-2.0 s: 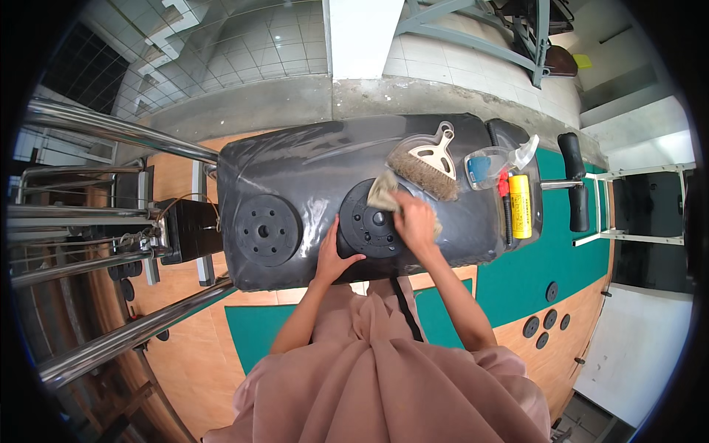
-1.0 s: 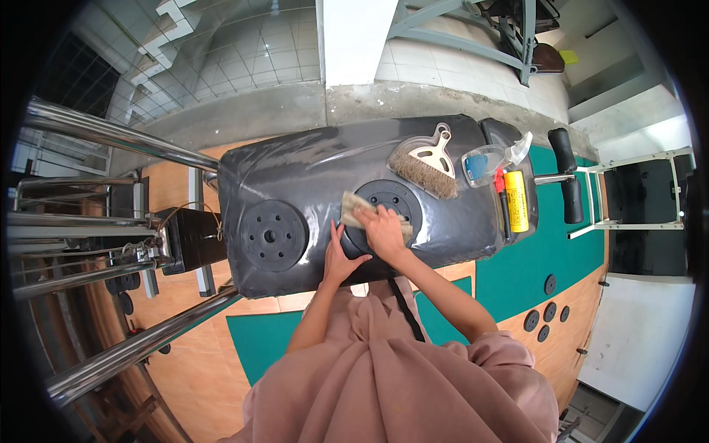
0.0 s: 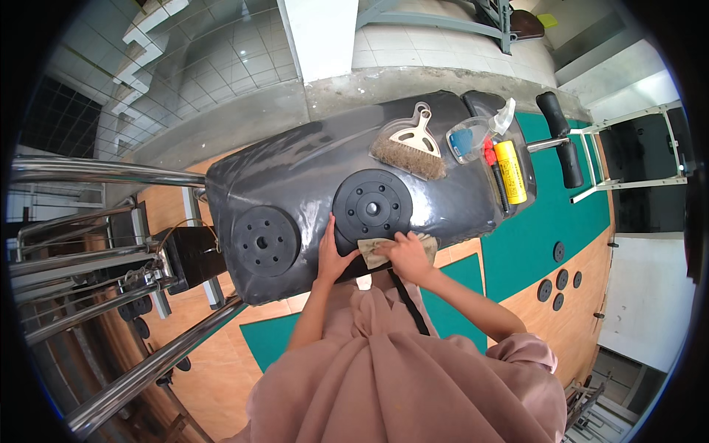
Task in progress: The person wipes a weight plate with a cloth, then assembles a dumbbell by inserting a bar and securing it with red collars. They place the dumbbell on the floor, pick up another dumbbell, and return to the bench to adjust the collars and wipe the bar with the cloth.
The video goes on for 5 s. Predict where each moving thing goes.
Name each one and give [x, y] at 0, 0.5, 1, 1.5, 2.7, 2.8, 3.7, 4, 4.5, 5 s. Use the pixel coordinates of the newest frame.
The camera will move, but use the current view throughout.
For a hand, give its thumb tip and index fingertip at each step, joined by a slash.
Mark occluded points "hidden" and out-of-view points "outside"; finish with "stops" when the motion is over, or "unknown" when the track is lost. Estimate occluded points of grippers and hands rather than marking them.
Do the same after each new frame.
larger black weight plate: [372, 207] [372, 207] [373, 208] [371, 207] [370, 204] [360, 206] [264, 231] [270, 231] [264, 235] [308, 214]
beige cleaning cloth: [388, 250] [382, 235] [405, 202] [397, 200] [416, 221] [418, 256] [400, 240] [385, 241] [440, 243] [466, 223]
left hand: [361, 252]/[330, 216] [349, 252]/[328, 215] [362, 248]/[330, 214] [364, 246]/[331, 215] [380, 244]/[380, 201] unknown
right hand: [395, 259]/[376, 250] [387, 244]/[369, 231] [407, 213]/[400, 193] [399, 207]/[391, 189] [420, 238]/[418, 219] [422, 263]/[417, 248] [396, 238]/[396, 218] [382, 239]/[380, 219] [449, 235]/[444, 225] [474, 217]/[469, 209]

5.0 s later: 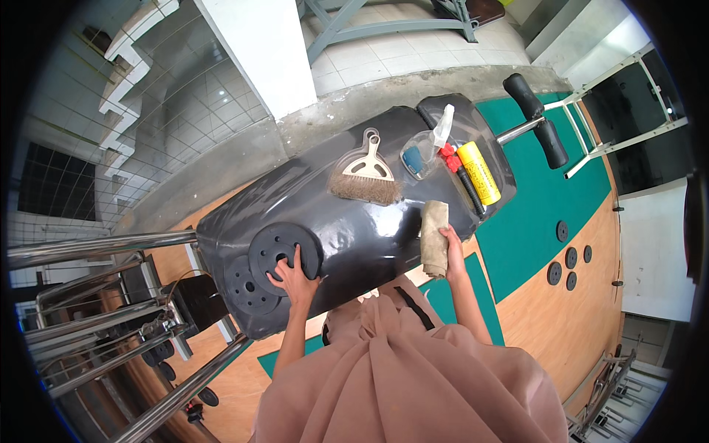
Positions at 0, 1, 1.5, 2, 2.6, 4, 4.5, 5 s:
larger black weight plate: [284, 257] [299, 244] stops
beige cleaning cloth: [434, 237] [445, 197] [449, 193] [448, 191] [448, 197] stops
black dumbbell bar with red grip: [454, 164] [454, 164] [440, 160] [456, 153] [495, 155] [503, 189] [462, 210] [436, 235]
red star-shaped collar: hidden [452, 161] [452, 161] [452, 161] [456, 160] [376, 232] [364, 218] [345, 228]
red star-shaped collar: hidden [456, 142] [456, 142] [456, 142] [456, 142] [379, 226] [367, 212] [368, 211]
left hand: [318, 280]/[295, 246] [452, 237]/[446, 195] [468, 226]/[441, 190] [461, 216]/[441, 185] [460, 184]/[457, 158] [378, 243]/[374, 224] [367, 227]/[363, 206] [342, 249]/[301, 229]
right hand: [441, 230]/[437, 222] [458, 167]/[461, 161] [423, 145]/[431, 135] [446, 127]/[446, 117] [494, 148]/[495, 131] [517, 170]/[502, 145] [471, 189]/[449, 164] [427, 224]/[410, 205]

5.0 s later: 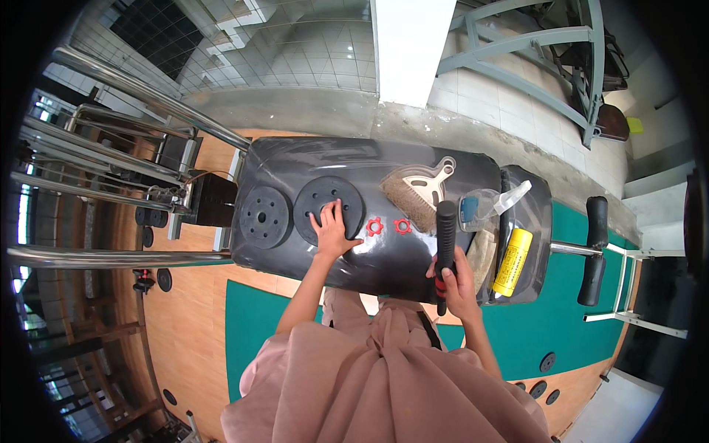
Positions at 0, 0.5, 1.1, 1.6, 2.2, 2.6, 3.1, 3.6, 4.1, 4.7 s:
larger black weight plate: [329, 210] [329, 209] [310, 201] [321, 201] [317, 204] [322, 205] [301, 208] [314, 213] [317, 213] [321, 213]
black dumbbell bar with red grip: [442, 284] [417, 294] [365, 273] [344, 260] [317, 247] [313, 235] [308, 247] stops
red star-shaped collar: [374, 226] [374, 226] [374, 226] [374, 226] [374, 226] [374, 226] [374, 226] [375, 226] [375, 226] [367, 170]
left hand: [361, 241]/[338, 201] [356, 238]/[343, 197] [305, 210]/[321, 183] [309, 229]/[329, 193] [297, 217]/[286, 187] [314, 228]/[320, 233] [309, 235]/[318, 241] [289, 221]/[324, 225] [286, 207]/[319, 213] [295, 204]/[327, 215]
right hand: [442, 269]/[439, 243] [400, 280]/[402, 259] [353, 244]/[361, 245] [325, 236]/[343, 221] [318, 217]/[339, 216] [313, 219]/[336, 221] [329, 246]/[321, 210] [339, 236]/[330, 207] [370, 246]/[378, 218] [365, 173]/[365, 165]

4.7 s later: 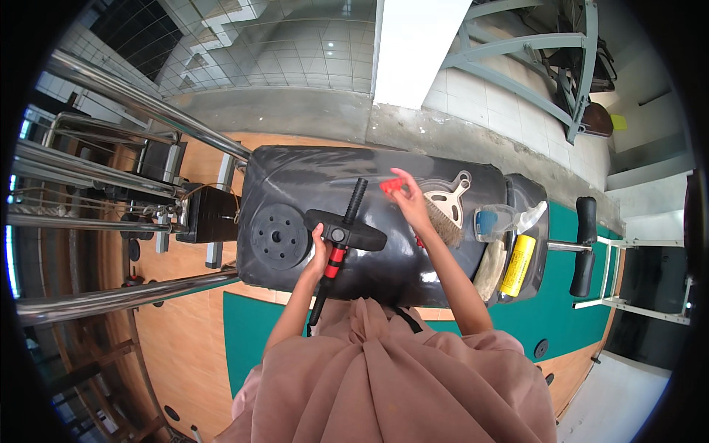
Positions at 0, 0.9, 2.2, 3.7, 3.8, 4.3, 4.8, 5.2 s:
red star-shaped collar: [392, 186] [369, 178] [365, 187] [359, 204] [360, 207] [359, 205] [362, 210] [362, 210]
left hand: [316, 222]/[344, 229] [322, 221]/[346, 228] [323, 215]/[345, 223] [323, 217]/[345, 226] [324, 216]/[344, 225] [323, 215]/[337, 219] [328, 213]/[340, 219] [327, 212]/[333, 217]
right hand: [388, 189]/[388, 179] [378, 164]/[366, 166] [392, 173]/[390, 172] [359, 208]/[354, 188] [352, 203]/[351, 190] [356, 206]/[352, 196] [359, 212]/[359, 196] [353, 205]/[350, 184]

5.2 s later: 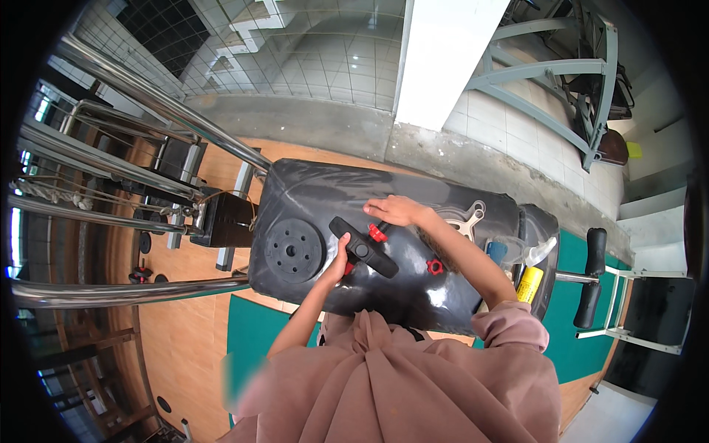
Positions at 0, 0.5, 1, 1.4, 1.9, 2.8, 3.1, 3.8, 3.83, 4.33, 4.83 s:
left hand: [343, 232]/[348, 236] [343, 231]/[351, 237] [341, 231]/[348, 238] [340, 230]/[350, 236] [344, 231]/[351, 238] [343, 231]/[349, 238] [343, 232]/[351, 238] [340, 234]/[349, 241] [340, 233]/[349, 241] [360, 266]/[352, 255] [364, 271]/[354, 256]
right hand: [369, 227]/[367, 205] [375, 226]/[373, 207] [374, 237]/[379, 224] [375, 234]/[367, 223] [374, 236]/[374, 220] [373, 235]/[372, 226] [375, 239]/[372, 227] [365, 235]/[376, 233] [365, 235]/[376, 233] [371, 233]/[380, 233] [374, 234]/[391, 237]

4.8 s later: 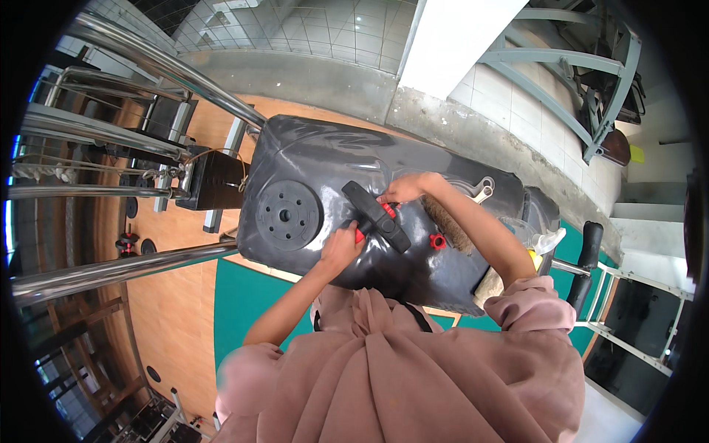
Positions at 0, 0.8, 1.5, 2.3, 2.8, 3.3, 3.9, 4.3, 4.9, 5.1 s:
larger black weight plate: [376, 217] [382, 220] [388, 231] [393, 263] [392, 260] [386, 262] [363, 266] [325, 253] [332, 255] [334, 258]
smaller black weight plate: [287, 215] [287, 215] [287, 215] [281, 200] [291, 180] [295, 186] [360, 186] [373, 189] [371, 184] [367, 184]
black dumbbell bar with red grip: [353, 239] [352, 234] [350, 217] [372, 234] [362, 235] [356, 236] [352, 226] [344, 218] stops
red star-shaped collar: [388, 209] [399, 211] [405, 239] hidden hidden hidden [352, 281] [317, 265] [323, 269] hidden
left hand: [362, 241]/[352, 223] [362, 238]/[359, 219] [357, 233]/[367, 218] [287, 225]/[278, 183] [273, 193]/[278, 179] [282, 205]/[290, 178] [331, 196]/[355, 179] [347, 187]/[373, 166] [335, 202]/[323, 157] [343, 238]/[339, 201]
right hand: [376, 202]/[392, 205] [386, 207]/[400, 218] [399, 245]/[407, 242] [392, 281]/[399, 275] [396, 281]/[403, 274] [388, 279]/[397, 271] [340, 276]/[350, 275] [309, 263]/[314, 261] [315, 268]/[318, 265] [314, 268]/[316, 265]

